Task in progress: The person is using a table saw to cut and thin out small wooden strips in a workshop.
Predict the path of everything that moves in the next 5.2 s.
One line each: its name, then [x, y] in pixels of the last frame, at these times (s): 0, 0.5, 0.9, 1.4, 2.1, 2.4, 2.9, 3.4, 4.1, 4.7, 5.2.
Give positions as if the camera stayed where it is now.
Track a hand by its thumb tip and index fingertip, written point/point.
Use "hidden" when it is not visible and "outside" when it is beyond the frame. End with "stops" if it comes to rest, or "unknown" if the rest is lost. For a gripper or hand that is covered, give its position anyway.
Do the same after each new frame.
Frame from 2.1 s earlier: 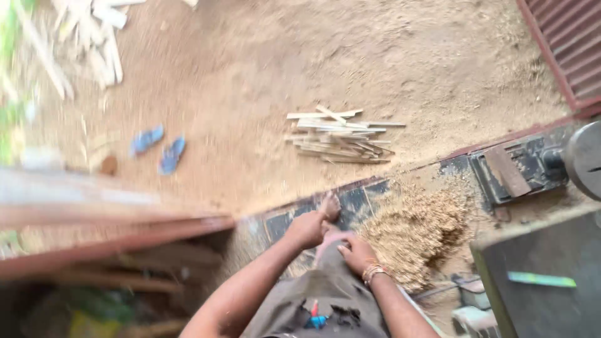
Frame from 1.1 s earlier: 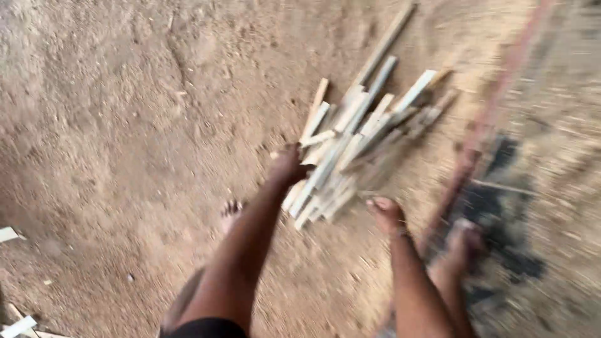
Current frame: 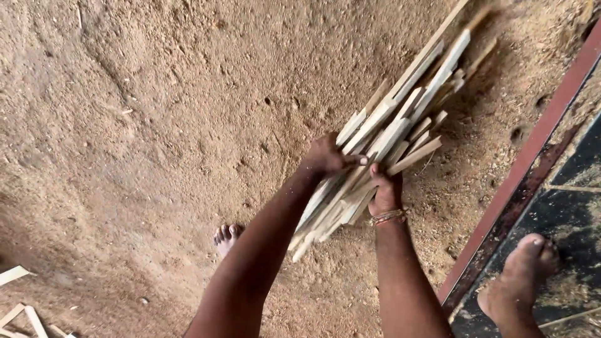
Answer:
bundle of thin wooden strips: [385, 146] [388, 148] [388, 175] [371, 166] outside outside hidden hidden hidden hidden hidden
left hand: [366, 154]/[338, 140] [369, 158]/[344, 150] [382, 191]/[357, 174] [364, 176]/[333, 152] outside outside unknown
right hand: [370, 167]/[372, 161] [372, 172]/[373, 155] [387, 205]/[371, 188] [532, 235]/[531, 240] outside/[593, 321] outside outside unknown

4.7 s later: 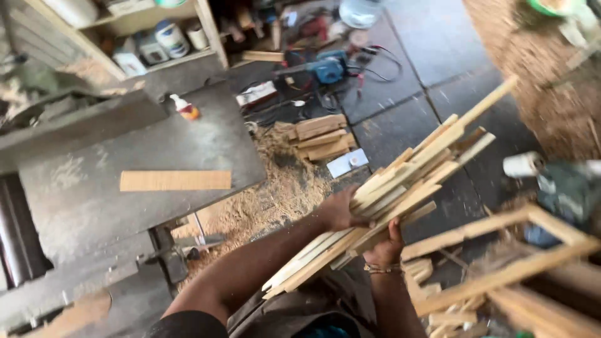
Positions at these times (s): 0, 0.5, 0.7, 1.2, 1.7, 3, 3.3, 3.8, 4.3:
bundle of thin wooden strips: [385, 202] [326, 116] [314, 114] [309, 190] [283, 225] [253, 204] stops
left hand: [376, 229]/[358, 186] [341, 141]/[310, 129] [333, 132]/[304, 132] [321, 186]/[309, 195] [285, 220]/[283, 229] outside/[363, 337] outside outside outside
right hand: [396, 222]/[383, 202] [354, 122]/[332, 120] [338, 109]/[317, 119] [316, 166]/[313, 175] [277, 208]/[279, 212] [341, 220]/[340, 214] [312, 243]/[310, 238] [252, 239]/[256, 240] [198, 235]/[205, 246]

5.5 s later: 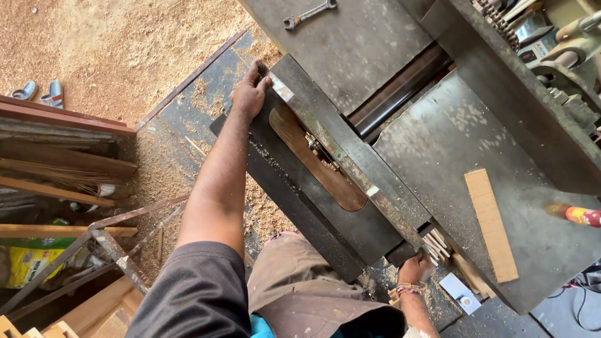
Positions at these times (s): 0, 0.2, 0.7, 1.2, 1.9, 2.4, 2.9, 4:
left hand: [271, 80]/[258, 61] [271, 80]/[258, 60] [238, 106]/[224, 87] [234, 256]/[233, 244] [262, 252]/[260, 245] [270, 298]/[267, 290] [294, 333]/[290, 322] [385, 304]/[373, 276]
right hand: [420, 253]/[414, 252] [420, 253]/[416, 249] [419, 255]/[413, 256] [413, 244]/[411, 244] [408, 256]/[406, 261] [399, 257]/[400, 256] [393, 259]/[397, 259] [439, 284]/[438, 282]

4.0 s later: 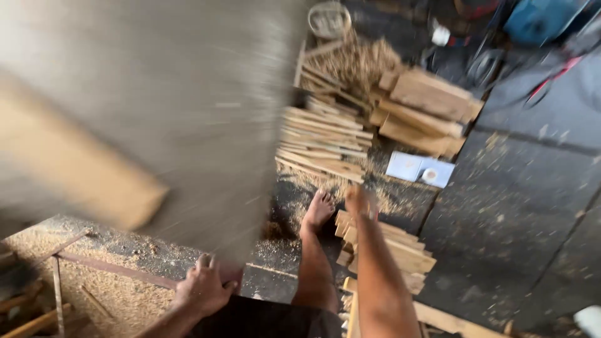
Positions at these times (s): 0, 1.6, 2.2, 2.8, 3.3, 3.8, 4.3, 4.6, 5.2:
single thin wooden strip: hidden [261, 294] [82, 297] outside outside outside outside outside outside
left hand: [233, 288]/[211, 256] outside outside outside outside outside outside outside outside
right hand: [346, 195]/[346, 191] outside/[381, 321] [278, 304]/[263, 279] outside/[129, 330] outside outside/[107, 329] [85, 282]/[111, 259] [69, 283]/[104, 266] [86, 237]/[123, 249]

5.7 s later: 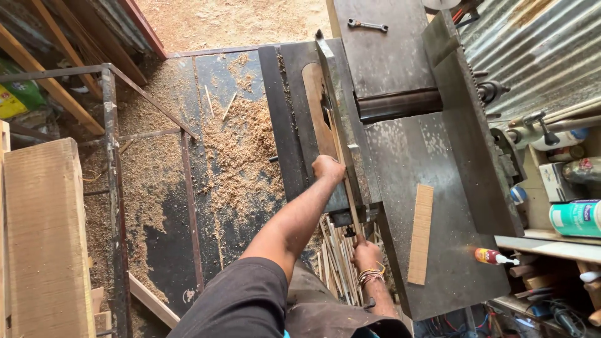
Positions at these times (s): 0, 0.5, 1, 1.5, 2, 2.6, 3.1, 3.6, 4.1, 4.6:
single thin wooden strip: [346, 177] [345, 178] [342, 163] [338, 155] [336, 143] [336, 141] [335, 137] [334, 133] [331, 125] [329, 118]
left hand: [338, 167]/[337, 166] [343, 190]/[344, 191] [338, 175]/[339, 175] [340, 170]/[339, 170] [339, 163]/[338, 161] [340, 173]/[339, 172] [338, 169]/[338, 168] [338, 163]/[338, 163] [338, 158]/[336, 156] [335, 153]/[335, 154]
right hand: [358, 234]/[352, 247] [359, 232]/[353, 249] [352, 224]/[367, 226] [350, 227]/[349, 222] [336, 206]/[340, 199] [331, 201]/[336, 196] [331, 201]/[337, 194] [339, 211]/[343, 203] [343, 201]/[345, 198] [341, 190]/[341, 183]

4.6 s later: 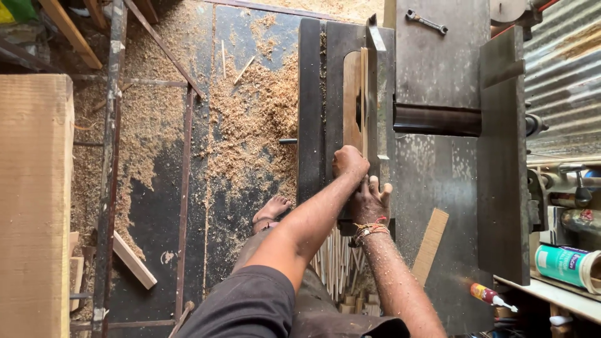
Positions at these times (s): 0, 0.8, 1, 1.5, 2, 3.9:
single thin wooden strip: [364, 119] [363, 114] [363, 116] [363, 144] [364, 160] hidden
left hand: [362, 160]/[361, 160] [360, 162]/[356, 161] [362, 166]/[356, 163] [359, 184]/[358, 183] [359, 200]/[357, 198] [267, 337]/[277, 301]
right hand: [359, 199]/[360, 192] [349, 198]/[356, 183] [350, 201]/[356, 191] [348, 217]/[350, 211] [364, 230]/[375, 237] [450, 299]/[442, 293]

